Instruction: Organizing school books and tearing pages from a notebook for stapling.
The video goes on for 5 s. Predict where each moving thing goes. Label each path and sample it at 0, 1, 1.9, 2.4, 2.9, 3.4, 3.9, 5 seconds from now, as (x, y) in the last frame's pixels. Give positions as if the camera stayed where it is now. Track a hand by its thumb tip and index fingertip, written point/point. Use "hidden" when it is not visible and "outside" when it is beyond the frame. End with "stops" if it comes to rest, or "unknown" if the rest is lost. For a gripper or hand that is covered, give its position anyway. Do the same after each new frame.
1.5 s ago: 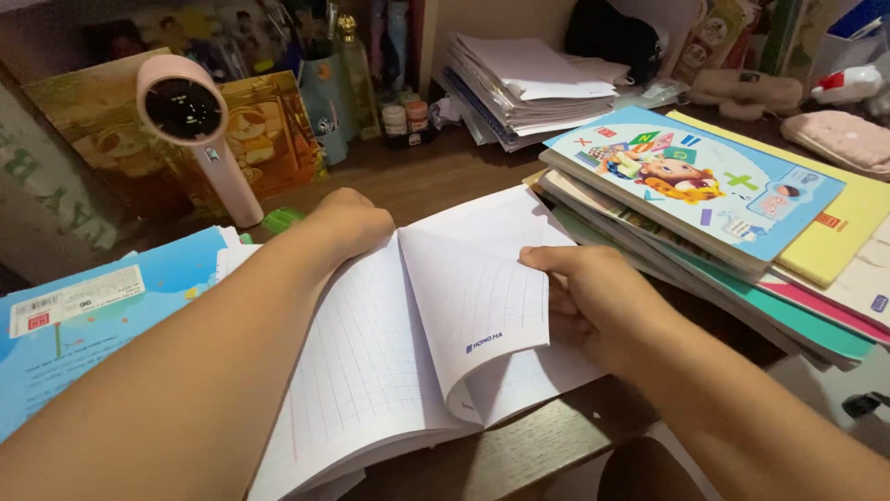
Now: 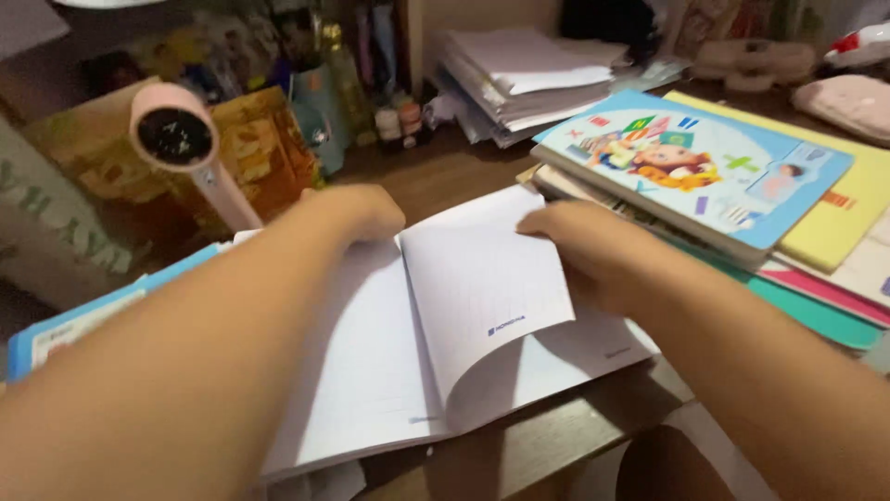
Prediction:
open lined notebook: (424, 334) (422, 366) (428, 353) (442, 344) (445, 350) (440, 355) (443, 342) (403, 317)
bundle of lined pages: (484, 292) (514, 344) (528, 334) (450, 294) (440, 300) (429, 311) (439, 299) (464, 299)
left hand: (370, 250)/(370, 246) (422, 225)/(390, 247) (398, 253)/(402, 254) (414, 248)/(411, 245) (424, 234)/(412, 256) (424, 234)/(409, 258) (425, 225)/(415, 249) (402, 212)/(397, 230)
right hand: (519, 219)/(514, 235) (529, 233)/(540, 252) (529, 222)/(530, 238) (523, 278)/(542, 315) (514, 291)/(530, 342) (517, 301)/(554, 346) (532, 284)/(557, 333) (521, 275)/(525, 310)

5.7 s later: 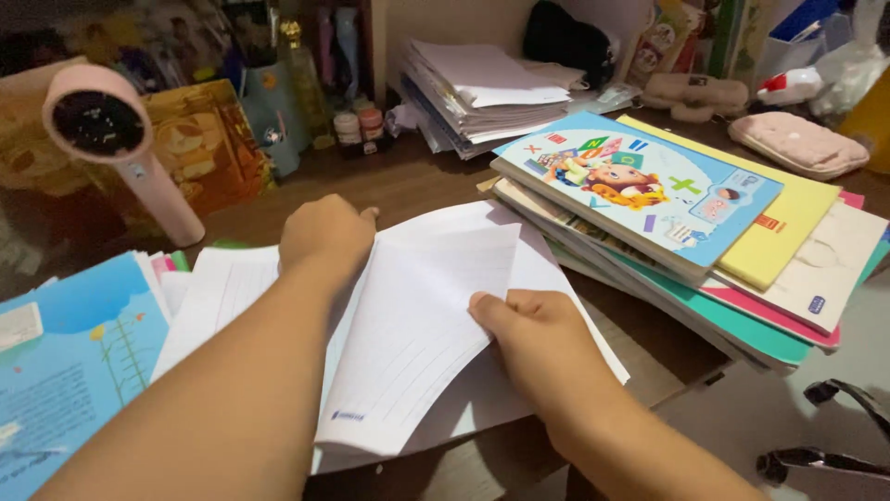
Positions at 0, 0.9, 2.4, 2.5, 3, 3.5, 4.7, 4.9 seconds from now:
open lined notebook: (355, 334) (379, 317) (351, 350) stops
bundle of lined pages: (414, 327) (520, 349) (763, 342) (689, 320) (519, 311) (476, 129) (369, 238) (370, 247)
stack of colorful school books: (665, 212) (665, 212) (665, 212) (665, 212) (665, 212) (665, 212) (705, 125) (678, 129)
left hand: (374, 212)/(351, 231) (367, 209)/(347, 222) (487, 51)/(505, 147) (533, 75)/(578, 181) (441, 258)/(444, 265) (424, 197)/(402, 181) (324, 230)/(317, 245) (330, 233)/(321, 257)
right hand: (478, 294)/(466, 336) (592, 393)/(603, 439) outside outside/(828, 339) (594, 203)/(576, 226) (549, 154)/(544, 150) (667, 239)/(646, 156) (668, 235)/(652, 159)

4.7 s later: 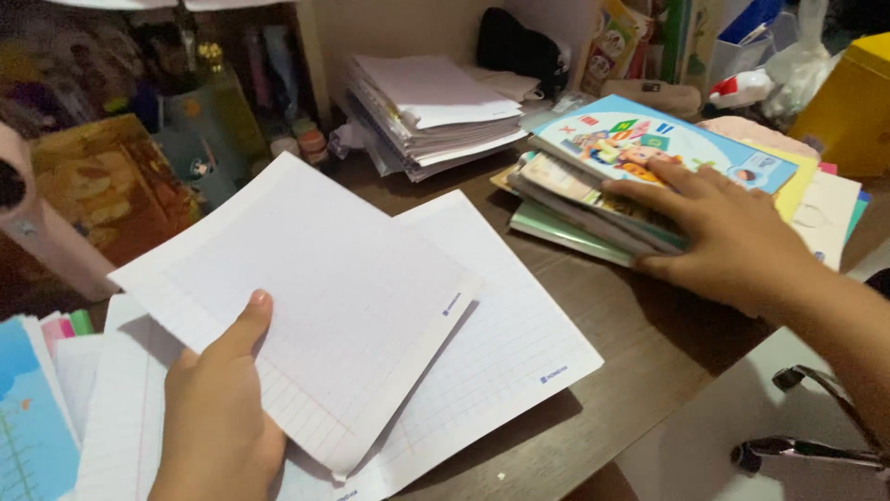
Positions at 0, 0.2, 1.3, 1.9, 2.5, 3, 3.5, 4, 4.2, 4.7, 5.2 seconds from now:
bundle of lined pages: (313, 299) (319, 309) (372, 324) (567, 299) (637, 498) (606, 475) (585, 443) (470, 247) outside (415, 107) (415, 107)
stack of colorful school books: (674, 178) (664, 180) (676, 226) stops
red stapler: hidden hidden (662, 212) (742, 69) hidden hidden hidden outside outside (613, 345) (528, 345)
left hand: (255, 302)/(254, 311) (263, 303)/(259, 324) (350, 283)/(329, 286) (532, 257)/(523, 251) outside outside outside (397, 167)/(398, 183) outside outside outside
right hand: (637, 270)/(609, 184) (638, 263)/(615, 184) (670, 232)/(667, 223) (837, 123)/(812, 141) unknown

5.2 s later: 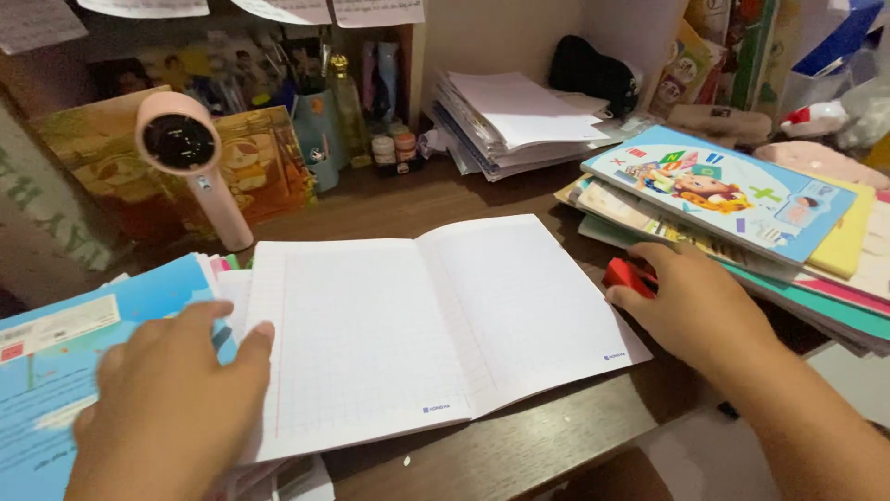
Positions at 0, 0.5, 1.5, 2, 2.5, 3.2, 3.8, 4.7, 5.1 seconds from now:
open lined notebook: (442, 327) (446, 325) (449, 331) (460, 319) (454, 320) (448, 331) (450, 335) (472, 326) (470, 314)
red stapler: (630, 278) (641, 285) (680, 306) stops
left hand: (258, 341)/(208, 330) (262, 291)/(252, 297) (350, 237)/(377, 248) (357, 245)/(382, 253) (348, 233)/(373, 253) (339, 214)/(339, 230) (385, 202)/(393, 217) (412, 196)/(427, 213) (387, 209)/(393, 228)
right hand: (611, 293)/(634, 259) (603, 253)/(606, 244) (533, 248)/(464, 248) (606, 242)/(511, 244) (598, 252)/(516, 257) (528, 253)/(509, 219) (462, 223)/(435, 226) (477, 218)/(427, 246) (529, 218)/(464, 249)

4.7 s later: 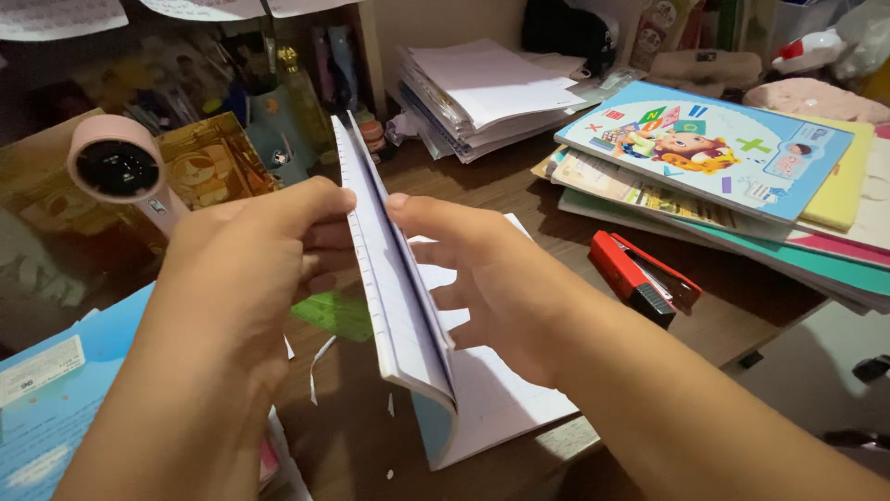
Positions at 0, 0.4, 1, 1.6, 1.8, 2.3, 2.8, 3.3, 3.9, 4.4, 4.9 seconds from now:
open lined notebook: (424, 320) (424, 306) (434, 293) (432, 293) (431, 293) (429, 293) (429, 295) (432, 297) (429, 294) (431, 295) (439, 297)
left hand: (334, 188)/(358, 204) (311, 206)/(326, 226) (320, 213)/(349, 223) (306, 208)/(338, 226) (311, 220)/(344, 224) (314, 212)/(346, 234) (320, 216)/(352, 226) (324, 210)/(353, 224) (325, 220)/(349, 235) (326, 219)/(356, 226) (340, 213)/(364, 222)
right hand: (408, 203)/(371, 239) (471, 194)/(413, 236) (495, 167)/(443, 212) (504, 168)/(456, 212) (503, 164)/(442, 207) (493, 173)/(443, 222) (473, 169)/(413, 208) (467, 168)/(399, 210) (467, 167)/(393, 212) (467, 175)/(404, 222) (452, 173)/(386, 227)

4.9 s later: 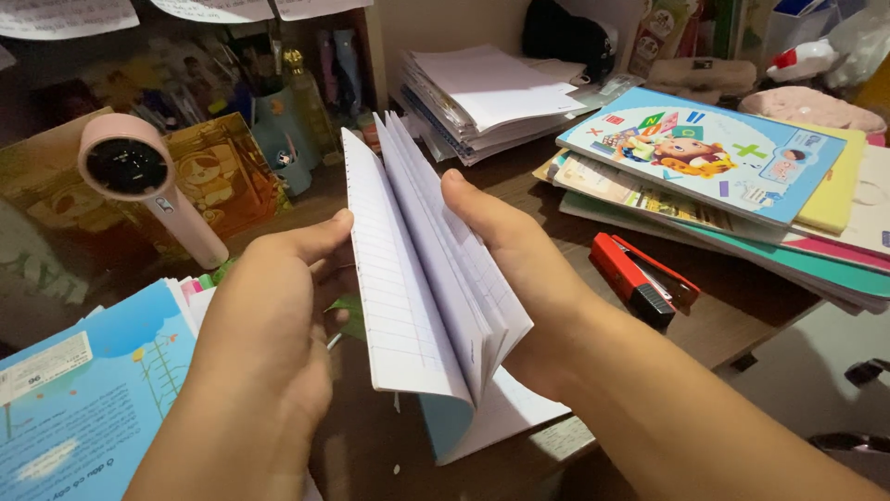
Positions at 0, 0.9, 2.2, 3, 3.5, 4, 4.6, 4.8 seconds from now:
open lined notebook: (438, 299) (401, 331) (375, 346) (377, 342) (376, 342) (376, 344) (400, 328) (384, 342)
left hand: (340, 216)/(364, 225) (231, 258)/(230, 268) (341, 238)/(351, 274) (333, 230)/(335, 264) (325, 223)/(319, 273) (316, 222)/(338, 255) (281, 316)/(288, 320) (237, 361)/(266, 261)
right hand: (451, 177)/(386, 230) (501, 189)/(472, 226) (440, 206)/(406, 240) (433, 206)/(401, 240) (427, 206)/(396, 241) (428, 204)/(396, 242) (489, 201)/(480, 242) (482, 197)/(469, 235)

